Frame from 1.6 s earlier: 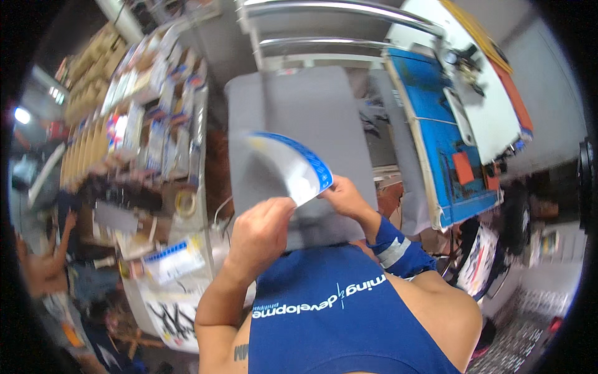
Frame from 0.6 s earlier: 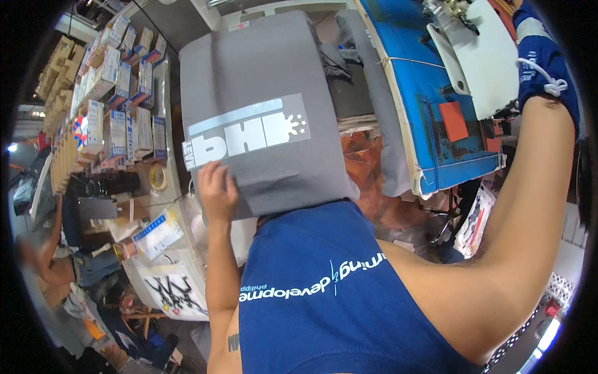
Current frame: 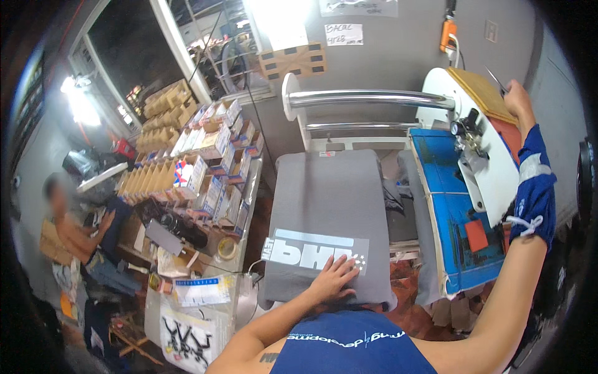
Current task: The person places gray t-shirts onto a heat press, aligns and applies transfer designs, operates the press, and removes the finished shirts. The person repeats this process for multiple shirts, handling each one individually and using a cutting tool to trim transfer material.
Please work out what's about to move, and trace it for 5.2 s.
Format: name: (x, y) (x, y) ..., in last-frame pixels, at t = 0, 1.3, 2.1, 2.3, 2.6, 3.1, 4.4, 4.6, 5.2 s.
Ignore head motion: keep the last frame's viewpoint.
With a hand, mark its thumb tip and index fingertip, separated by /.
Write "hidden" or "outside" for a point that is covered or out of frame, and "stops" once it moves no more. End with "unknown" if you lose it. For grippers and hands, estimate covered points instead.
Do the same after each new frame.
Team PHI cheerleading transfer sheet: (315, 252) (315, 258) (315, 263) (315, 265) (314, 268) (324, 244) (310, 262) stops
black-handled scissors: (500, 86) (355, 310) (358, 306) (357, 306) (360, 299) (371, 298) (350, 312) stops
left hand: (353, 289)/(357, 269) (348, 278)/(353, 275) (346, 283)/(353, 279) (345, 285)/(353, 281) (346, 288)/(352, 283) (317, 260)/(316, 247) unknown
right hand: (502, 94)/(506, 92) (349, 307)/(355, 302) (351, 301)/(356, 297) (352, 298)/(357, 295) (353, 293)/(359, 290) (363, 295)/(371, 289) (343, 309)/(349, 304) stops

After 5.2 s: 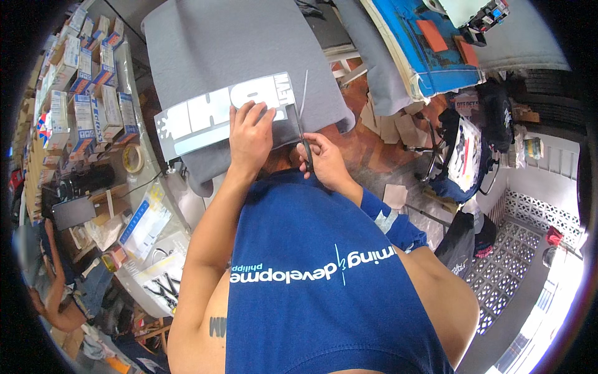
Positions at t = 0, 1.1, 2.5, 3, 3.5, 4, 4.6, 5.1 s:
Team PHI cheerleading transfer sheet: (226, 115) (226, 116) (199, 79) (199, 79) (249, 79) (227, 41) (233, 46) (231, 52)
gray t-shirt: (241, 78) (241, 78) (241, 78) (241, 78) (241, 78) (241, 78) (242, 62) (234, 59)
left hand: (267, 122)/(272, 110) (269, 128)/(254, 108) (222, 198)/(227, 204) (219, 119)/(209, 114) (292, 111)/(296, 93) (186, 41)/(181, 38) outside (190, 6)/(189, 7)
right hand: (297, 146)/(299, 138) (301, 131)/(302, 123) outside unknown

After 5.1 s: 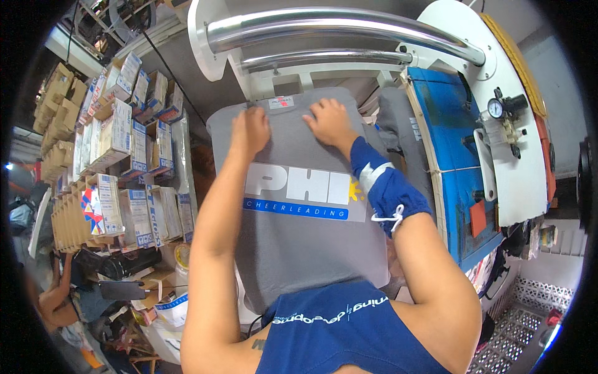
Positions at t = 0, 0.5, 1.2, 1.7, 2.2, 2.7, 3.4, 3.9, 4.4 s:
Team PHI cheerleading transfer sheet: (299, 192) (299, 192) (291, 165) (290, 154) stops
left hand: (264, 119)/(261, 117) (200, 149)/(211, 142) (281, 210)/(264, 187) (259, 203)/(248, 186) stops
right hand: (308, 118)/(315, 109) (372, 115)/(360, 117) (351, 200)/(356, 190) (337, 189)/(347, 169) (342, 186)/(351, 169) stops

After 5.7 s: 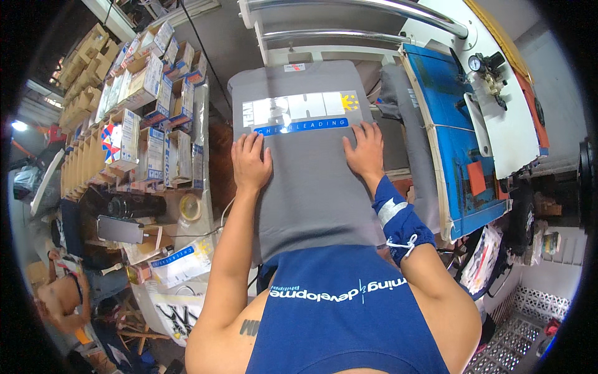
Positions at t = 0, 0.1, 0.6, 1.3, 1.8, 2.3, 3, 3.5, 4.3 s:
left hand: (266, 150)/(260, 136) (267, 150)/(261, 136) (261, 138)/(254, 132) (191, 136)/(202, 127) (183, 133)/(191, 127) (180, 133)/(190, 126) (183, 129)/(193, 121) (240, 175)/(246, 181) (277, 235)/(278, 236)
right hand: (346, 140)/(355, 126) (346, 140)/(355, 126) (355, 128)/(362, 122) (410, 123)/(394, 114) (401, 111)/(398, 105) (401, 111)/(399, 107) (404, 110)/(401, 105) (394, 133)/(400, 129) (485, 168)/(500, 171)

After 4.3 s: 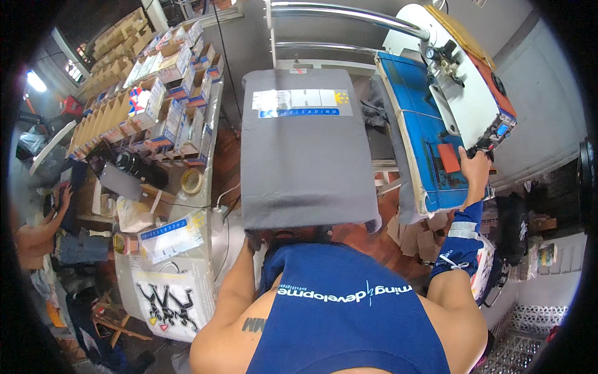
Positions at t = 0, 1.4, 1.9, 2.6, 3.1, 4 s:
gray t-shirt: (394, 145) (394, 145) (432, 148) (431, 225) (383, 284) (441, 252)
blue and white sliding heat press head: (446, 112) (314, 114) (297, 98) stops
left hand: (269, 227)/(269, 230) (266, 298)/(267, 299) (331, 254)/(328, 253) (421, 195)/(417, 191) (428, 286)/(427, 281) (415, 285)/(414, 274)
right hand: (461, 147)/(477, 152) (297, 155)/(335, 110) (401, 196)/(403, 193) (482, 207)/(472, 221) (393, 268)/(390, 271) (481, 250)/(482, 247)

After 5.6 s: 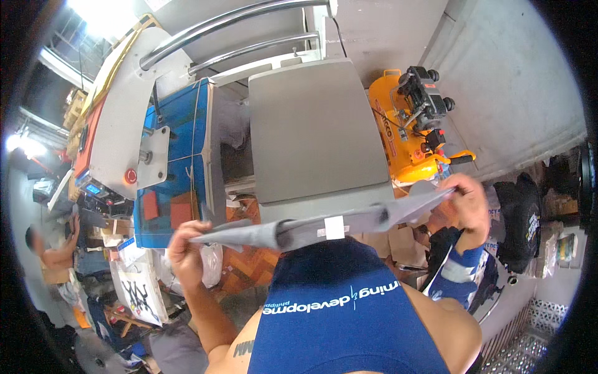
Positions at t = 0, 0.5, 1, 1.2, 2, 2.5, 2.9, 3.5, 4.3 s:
gray t-shirt: (322, 227) (308, 127) (323, 158) (322, 164) (325, 161) (322, 161) (322, 161) (328, 162) (329, 157)
left hand: (205, 235)/(203, 227) (205, 66)/(201, 69) (233, 83)/(232, 83) (274, 85)/(272, 78) (248, 197)/(262, 200) (257, 200)/(267, 201) (235, 203)/(240, 208) (261, 168)/(267, 176) (135, 207)/(121, 210)
right hand: (448, 190)/(444, 184) (382, 34)/(387, 35) (360, 63)/(365, 62) (327, 79)/(332, 70) (400, 175)/(393, 182) (402, 187)/(393, 189) (403, 189)/(396, 192) (407, 198)/(398, 197) (361, 268)/(363, 272)

